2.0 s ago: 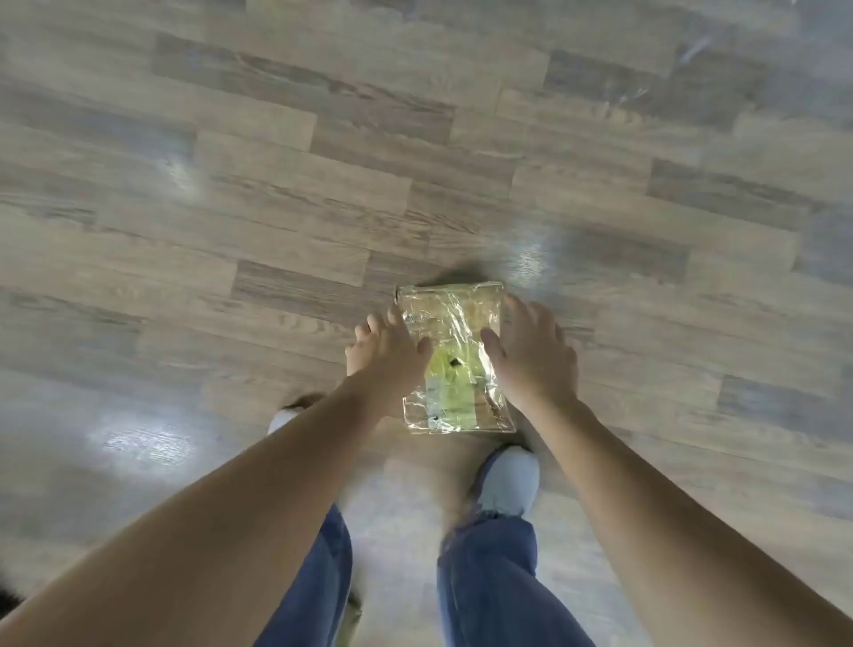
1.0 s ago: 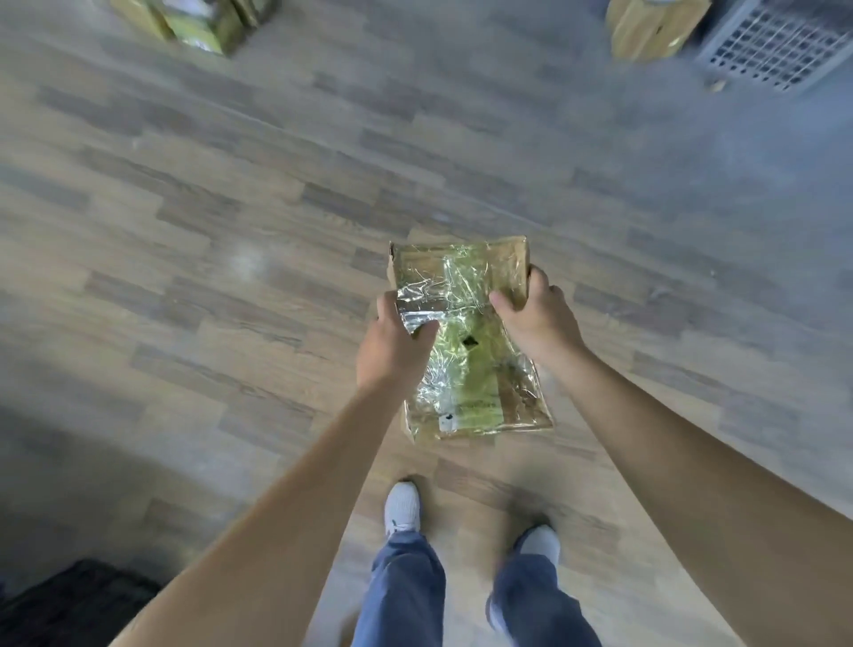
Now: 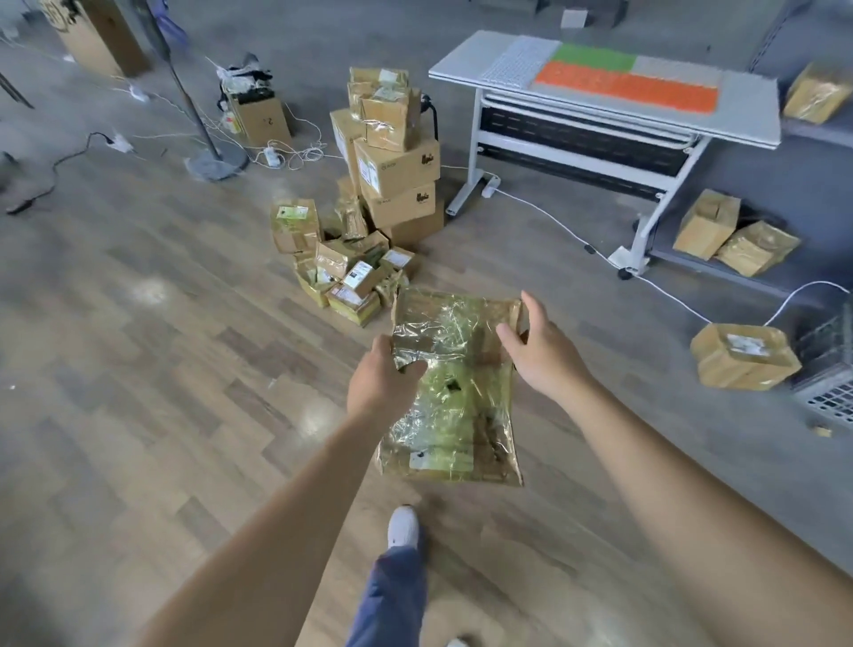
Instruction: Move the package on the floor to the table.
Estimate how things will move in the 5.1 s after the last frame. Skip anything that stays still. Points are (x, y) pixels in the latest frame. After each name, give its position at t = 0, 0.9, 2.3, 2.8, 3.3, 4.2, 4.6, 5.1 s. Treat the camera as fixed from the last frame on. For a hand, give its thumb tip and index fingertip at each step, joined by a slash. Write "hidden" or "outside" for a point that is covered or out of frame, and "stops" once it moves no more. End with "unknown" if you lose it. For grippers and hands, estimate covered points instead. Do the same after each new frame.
flat taped package with green label: (450, 387) (355, 176) (355, 175) (369, 216) (370, 223) (380, 192) stops
left hand: (420, 356)/(397, 349) (342, 150)/(332, 151) (341, 176)/(334, 184) (365, 224)/(360, 223) (367, 227)/(355, 232) (363, 84)/(355, 90) (381, 76)/(372, 81) (379, 78)/(378, 84)
right hand: (501, 321)/(525, 291) (376, 128)/(384, 131) (362, 166)/(366, 173) (375, 210)/(376, 212) (381, 220)/(375, 216) (376, 82)/(368, 76) (397, 72)/(392, 69) (397, 70)/(402, 81)

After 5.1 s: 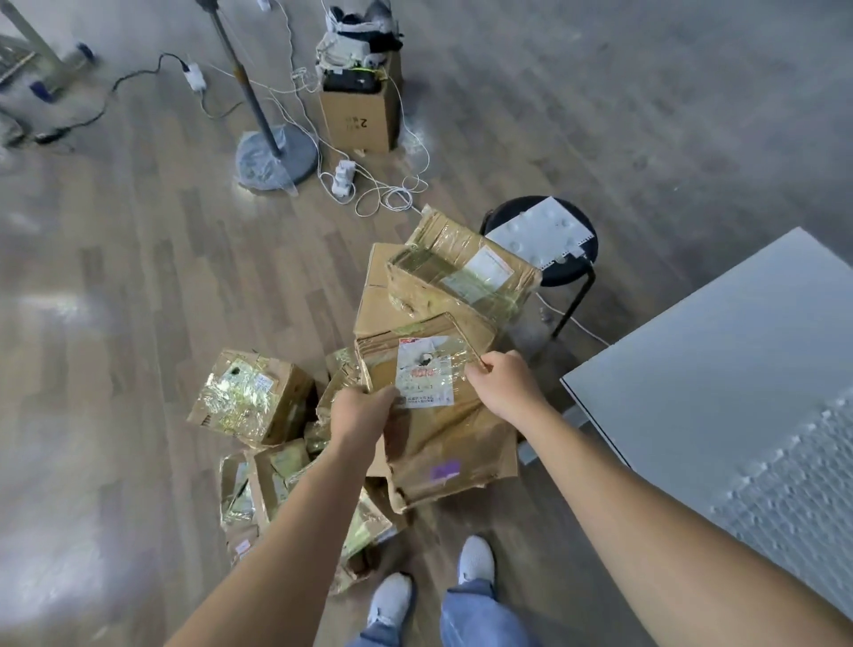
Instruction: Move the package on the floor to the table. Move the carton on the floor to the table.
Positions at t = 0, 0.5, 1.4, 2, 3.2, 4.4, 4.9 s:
taped brown package with purple sticker: (433, 407) (577, 347) outside outside outside hidden hidden
left hand: (394, 391)/(389, 397) (617, 354)/(561, 329) unknown
right hand: (470, 361)/(481, 363) (797, 412)/(760, 414) unknown

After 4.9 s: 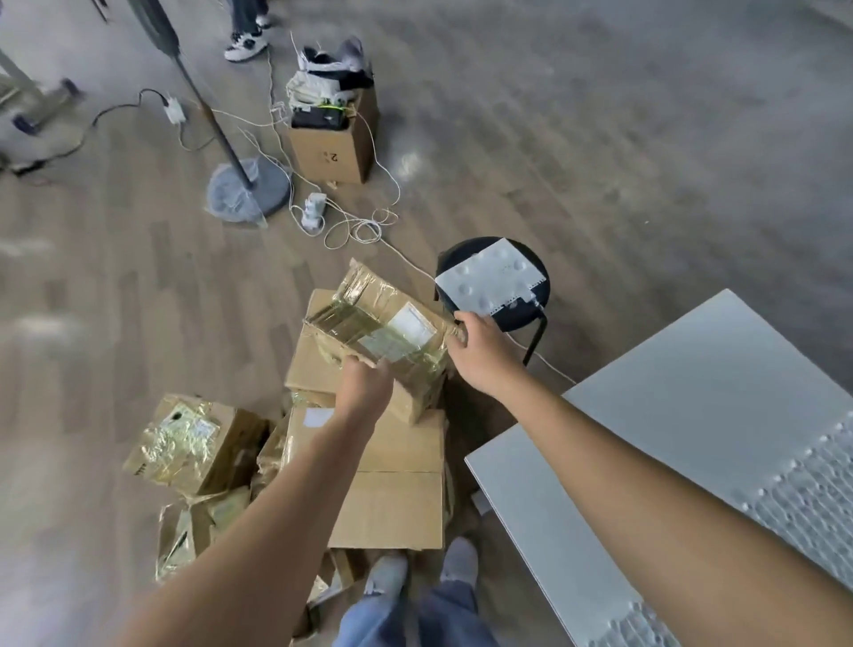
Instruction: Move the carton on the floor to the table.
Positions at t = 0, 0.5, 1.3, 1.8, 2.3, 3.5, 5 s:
crumpled taped package with white label: (384, 336) (382, 336) outside hidden hidden outside outside
left hand: (387, 361)/(370, 359) (384, 369)/(375, 360) outside unknown
right hand: (451, 330)/(457, 310) (429, 326)/(442, 313) outside unknown

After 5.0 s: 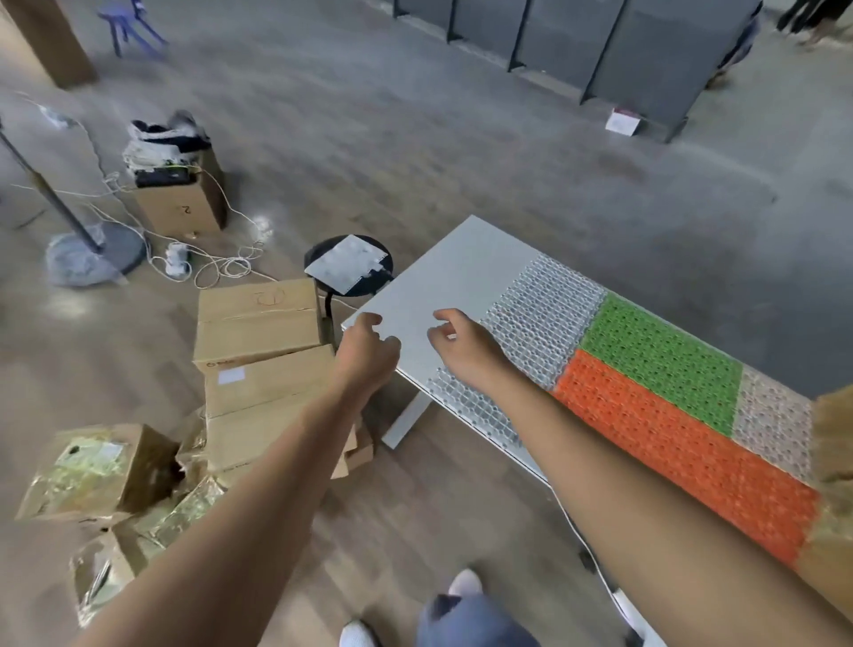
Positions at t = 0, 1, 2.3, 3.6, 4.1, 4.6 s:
PICO carton with small white sticker: (273, 407) (299, 431) (350, 247) (644, 315) (639, 300) (678, 320)
left hand: (392, 337)/(382, 316) (228, 392)/(212, 405) (193, 227)/(221, 232) (619, 164)/(634, 211) (608, 211)/(596, 222) (617, 218)/(646, 199)
right hand: (431, 326)/(433, 314) (324, 377)/(339, 373) (447, 200)/(412, 218) outside outside (849, 303)/(815, 340)

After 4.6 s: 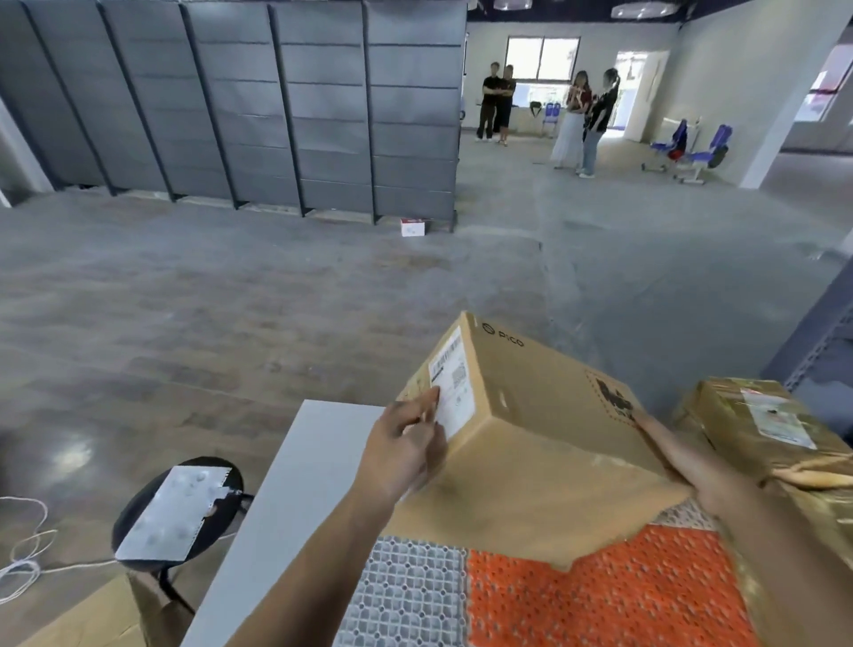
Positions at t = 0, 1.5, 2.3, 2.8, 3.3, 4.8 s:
PICO carton with small white sticker: (533, 447) (594, 452) (464, 423) (459, 429) (459, 431) hidden
PICO carton with red circled 12: (93, 620) (93, 620) (93, 620) (93, 620) (93, 620) outside
left hand: (425, 432)/(442, 398) (506, 364)/(493, 393) (388, 417)/(399, 404) (382, 413)/(391, 402) (340, 479)/(332, 464) outside
right hand: (641, 405)/(636, 428) (778, 458)/(732, 477) (538, 427)/(532, 431) (525, 437)/(532, 432) (433, 474)/(440, 448) outside

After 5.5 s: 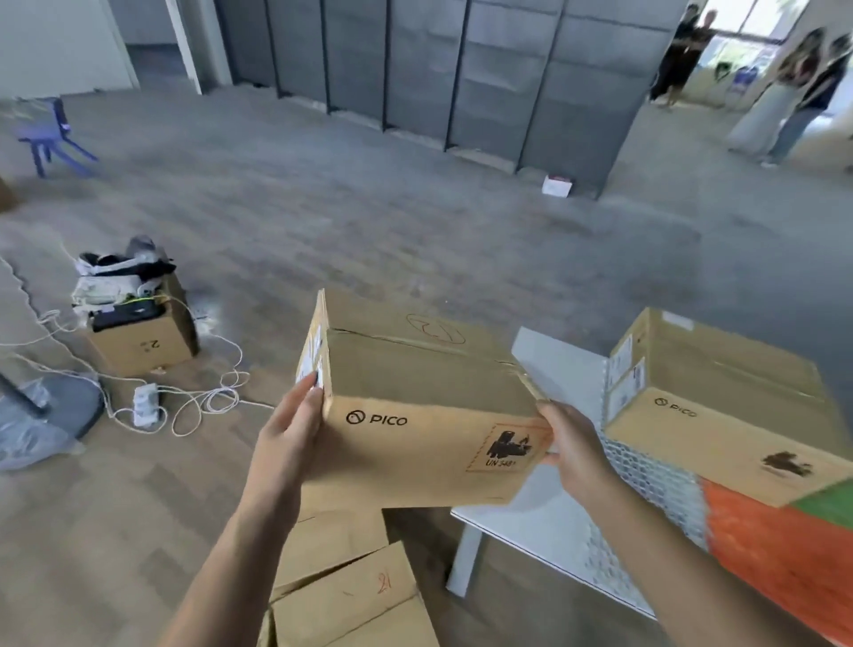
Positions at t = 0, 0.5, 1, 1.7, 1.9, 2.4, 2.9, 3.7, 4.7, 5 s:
PICO carton with small white sticker: (726, 407) (726, 407) (726, 407) (726, 407) (726, 407) (726, 407) (726, 407) (726, 407) (726, 407) (719, 383)
PICO carton with red circled 12: (420, 407) (673, 498) outside outside outside outside outside outside outside outside
left hand: (325, 384)/(325, 363) (678, 473)/(649, 431) outside outside outside outside outside outside outside/(837, 443) outside/(849, 437)
right hand: (540, 407)/(531, 410) outside outside outside outside outside outside outside outside outside

